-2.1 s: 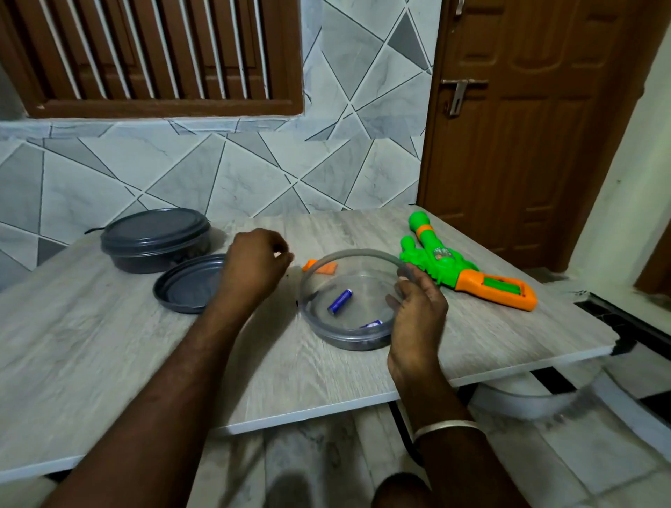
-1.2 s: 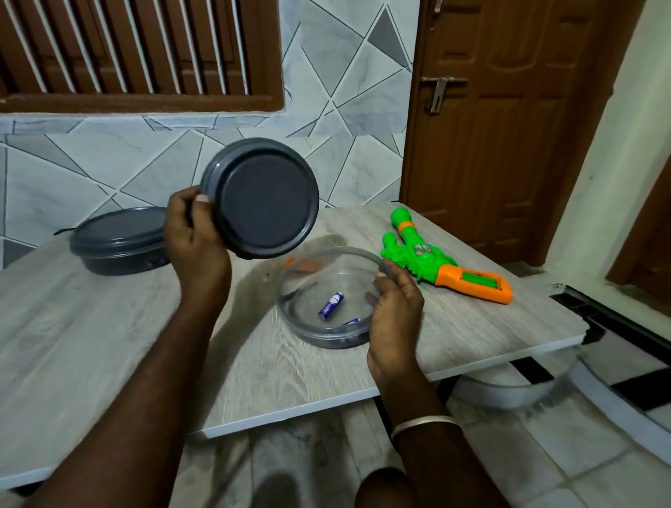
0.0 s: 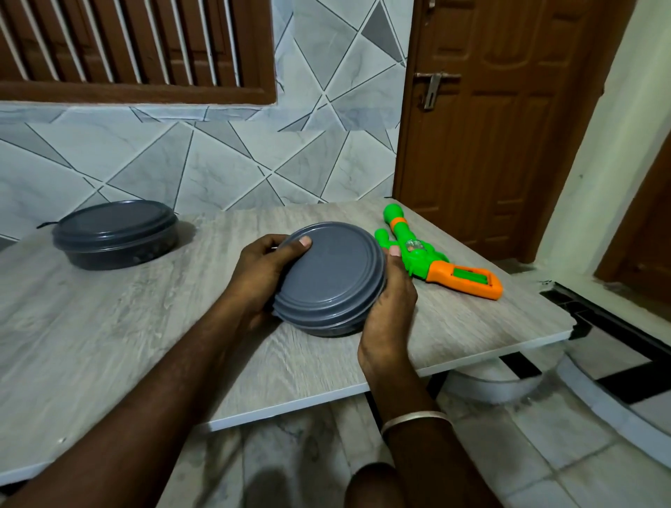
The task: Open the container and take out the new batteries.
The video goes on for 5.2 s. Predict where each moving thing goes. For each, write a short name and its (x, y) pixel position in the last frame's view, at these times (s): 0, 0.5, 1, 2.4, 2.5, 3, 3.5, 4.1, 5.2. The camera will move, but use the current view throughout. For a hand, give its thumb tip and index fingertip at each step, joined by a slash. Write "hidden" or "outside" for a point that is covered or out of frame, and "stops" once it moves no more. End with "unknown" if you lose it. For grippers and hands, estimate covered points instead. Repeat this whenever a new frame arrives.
small clear round container: (331, 326) (325, 322) (324, 321) (278, 211) (277, 218) (271, 230) (270, 234) (270, 233) (263, 225)
small gray lid: (329, 273) (322, 265) (320, 263) (272, 177) (271, 187) (265, 202) (265, 208) stops
left hand: (308, 240)/(304, 247) (297, 239)/(308, 232) (294, 230)/(312, 236) (235, 174)/(252, 172) (237, 183)/(254, 181) (241, 196)/(249, 200) (240, 196)/(248, 202) (240, 192)/(234, 199) (64, 194)/(67, 199)
right hand: (391, 250)/(375, 242) (379, 252)/(373, 239) (372, 252)/(376, 239) (301, 170)/(294, 171) (298, 179)/(293, 180) (290, 197)/(285, 198) (289, 197)/(283, 200) (292, 197)/(286, 200) (183, 183)/(187, 194)

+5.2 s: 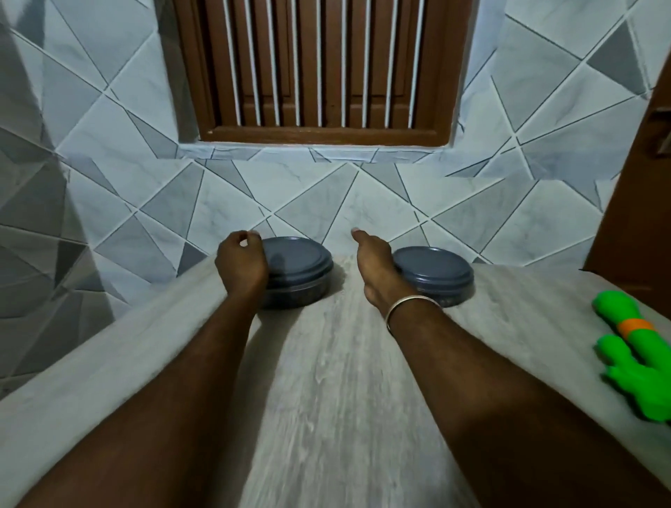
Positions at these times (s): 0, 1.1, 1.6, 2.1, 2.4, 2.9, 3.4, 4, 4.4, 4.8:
large clear round container: (295, 291) (440, 361) outside outside outside outside outside outside outside outside
large gray lid: (290, 259) (441, 295) (653, 480) (654, 498) (643, 504) (635, 500) (600, 485) (544, 461) (543, 460) (588, 474)
left hand: (252, 231)/(251, 234) (376, 272)/(388, 275) (519, 372)/(530, 380) (539, 383)/(523, 394) (543, 352)/(507, 392) (566, 352)/(508, 364) (552, 350)/(496, 360) (518, 340)/(472, 340) (518, 337)/(478, 338) (551, 307)/(511, 325)
right hand: (354, 231)/(352, 241) (522, 273)/(502, 276) outside outside outside outside outside (655, 459)/(630, 435) (654, 455)/(644, 451) outside/(639, 419)

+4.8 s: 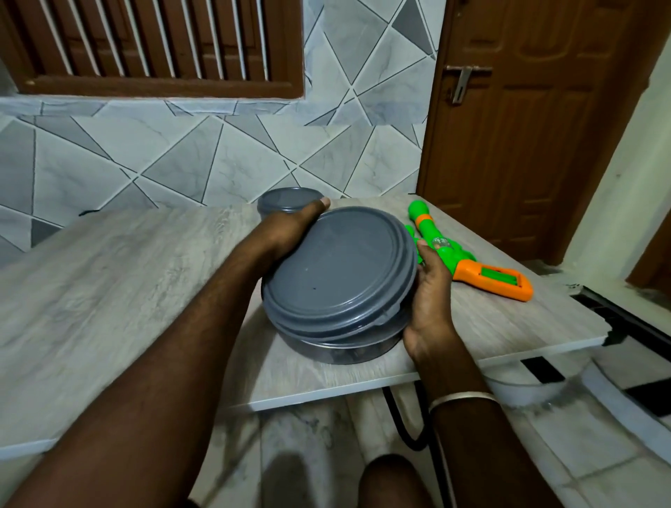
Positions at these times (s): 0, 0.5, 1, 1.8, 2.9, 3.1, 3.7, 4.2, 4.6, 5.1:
large clear round container: (341, 345) (340, 304) (337, 306) (339, 308) (341, 314) (342, 312) stops
large gray lid: (340, 272) (260, 192) (254, 224) (211, 267) stops
bunch of white and copper batteries: hidden hidden hidden hidden hidden hidden (390, 319) (392, 295) (371, 284) (361, 318)
left hand: (333, 197)/(326, 220) (187, 129)/(221, 155) (275, 225)/(240, 242) (336, 264)/(322, 267) (394, 317)/(384, 332) (393, 324)/(382, 328) (383, 329)/(385, 328) (386, 304)/(384, 312) (381, 299)/(380, 298) (355, 320)/(358, 320)
right hand: (408, 245)/(379, 249) (392, 284)/(385, 255) (388, 282)/(383, 257) (392, 275)/(384, 257) (392, 279)/(386, 259) stops

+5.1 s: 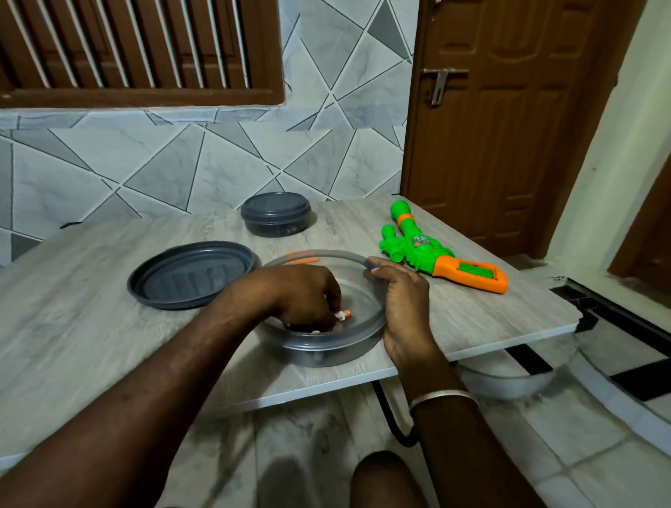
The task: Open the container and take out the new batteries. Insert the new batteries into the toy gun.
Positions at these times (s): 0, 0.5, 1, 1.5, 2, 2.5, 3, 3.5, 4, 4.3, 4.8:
green and orange toy gun: (420, 248) (420, 248) (420, 248) (420, 248) (422, 248) (423, 242) (381, 186) (372, 171) (426, 168) (430, 184) (446, 164)
bunch of white and copper batteries: (341, 316) (316, 330) (316, 322) (331, 288) (334, 279) (334, 275) (363, 238) (356, 219) (356, 214) (346, 227) (336, 216)
white and copper battery: hidden hidden hidden (335, 293) (339, 285) (339, 279) (375, 244) (369, 228) (368, 222) (358, 233) (357, 225)
left hand: (335, 319)/(338, 319) (338, 321)/(328, 332) (335, 320)/(345, 321) (339, 288)/(342, 285) (346, 280)/(344, 287) (348, 269)/(344, 279) (374, 235)/(376, 234) (367, 217)/(366, 217) (365, 214)/(372, 205) (358, 221)/(357, 221) (354, 214)/(350, 208)
right hand: (374, 275)/(368, 258) (373, 274)/(367, 257) (373, 274)/(367, 258) (378, 270)/(371, 258) (436, 275)/(463, 252) (432, 279)/(460, 271) (379, 249)/(414, 230) (386, 248)/(393, 227) (411, 209)/(377, 219) (410, 216)/(375, 224) (416, 199)/(385, 204)

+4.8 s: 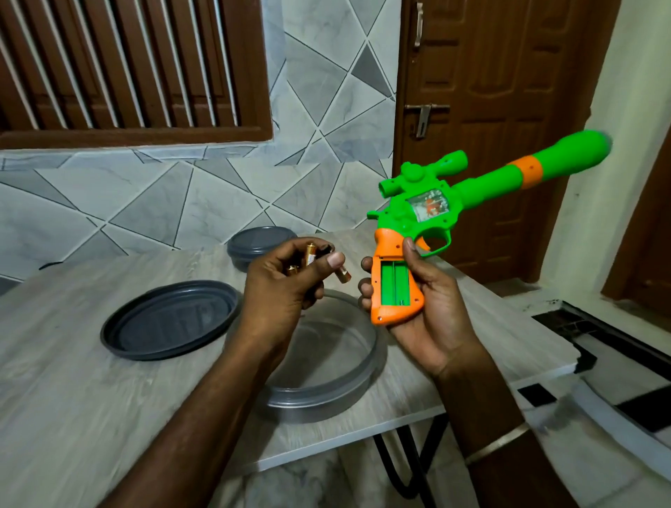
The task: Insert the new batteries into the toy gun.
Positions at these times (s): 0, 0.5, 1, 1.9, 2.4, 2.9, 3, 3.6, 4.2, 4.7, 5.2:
green and orange toy gun: (428, 206) (417, 203) (418, 195) (403, 211) (387, 208) (401, 226) (405, 237) (408, 247) (410, 239) (412, 230) (422, 237)
bunch of white and copper batteries: (318, 261) (298, 243) (300, 242) (348, 275) (339, 258) (314, 247) (310, 242) (312, 273) (329, 268) (347, 259) (344, 260)
white and copper battery: (340, 269) (331, 240) (350, 241) hidden hidden (355, 276) (358, 273) (363, 269) (370, 280) (370, 283) (374, 283)
left hand: (336, 258)/(332, 252) (315, 243)/(313, 232) (330, 240)/(327, 238) (366, 287)/(366, 265) (348, 259)/(348, 258) (339, 241)/(341, 263) (333, 236)/(341, 259) (319, 246)/(322, 256) (332, 246)/(335, 246) (348, 265)/(357, 256) (354, 258)/(354, 255)
right hand: (399, 241)/(368, 247) (387, 228)/(352, 234) (384, 218)/(351, 227) (374, 239)/(350, 239) (357, 238)/(330, 231) (365, 239)/(337, 241) (364, 244)/(344, 244) (360, 255)/(348, 251) (373, 260)/(355, 262) (376, 257)/(356, 259) (368, 282)/(359, 273)

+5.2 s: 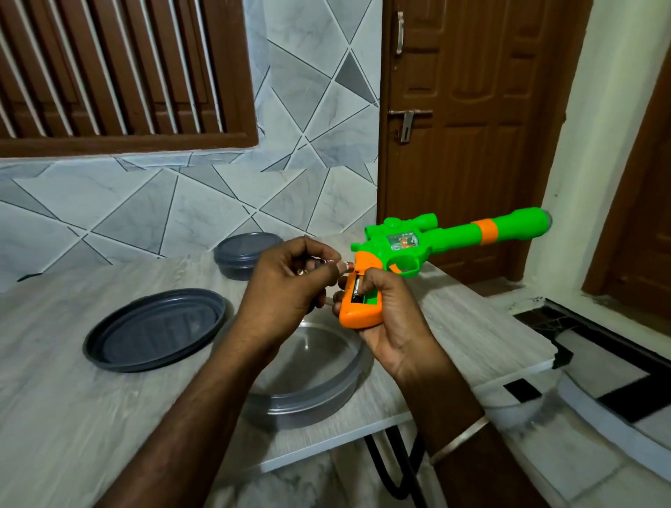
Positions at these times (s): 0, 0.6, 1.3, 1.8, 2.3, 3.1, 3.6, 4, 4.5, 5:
green and orange toy gun: (404, 242) (393, 244) (396, 241) (390, 237) (391, 240) (387, 229) stops
bunch of white and copper batteries: (328, 266) (334, 280) (332, 287) (331, 291) (321, 279) (304, 261) (337, 252) (362, 282) (365, 296) (367, 301)
white and copper battery: (359, 288) hidden hidden hidden (355, 290) (353, 291) (352, 293) (352, 302) hidden hidden
left hand: (338, 263)/(338, 260) (355, 281)/(360, 281) (362, 292)/(368, 284) (349, 296)/(360, 289) (340, 309)/(366, 302) (317, 270)/(323, 242) (344, 262)/(339, 240) (367, 278)/(358, 264) (367, 270)/(359, 275) (362, 276)/(360, 283)
right hand: (352, 287)/(344, 278) (349, 277)/(342, 270) (357, 264)/(349, 268) (352, 267)/(350, 271) (355, 267)/(349, 268) (357, 260)/(335, 274) (360, 249)/(329, 257) (367, 251)/(337, 258) (365, 251)/(332, 259) (365, 249)/(331, 257)

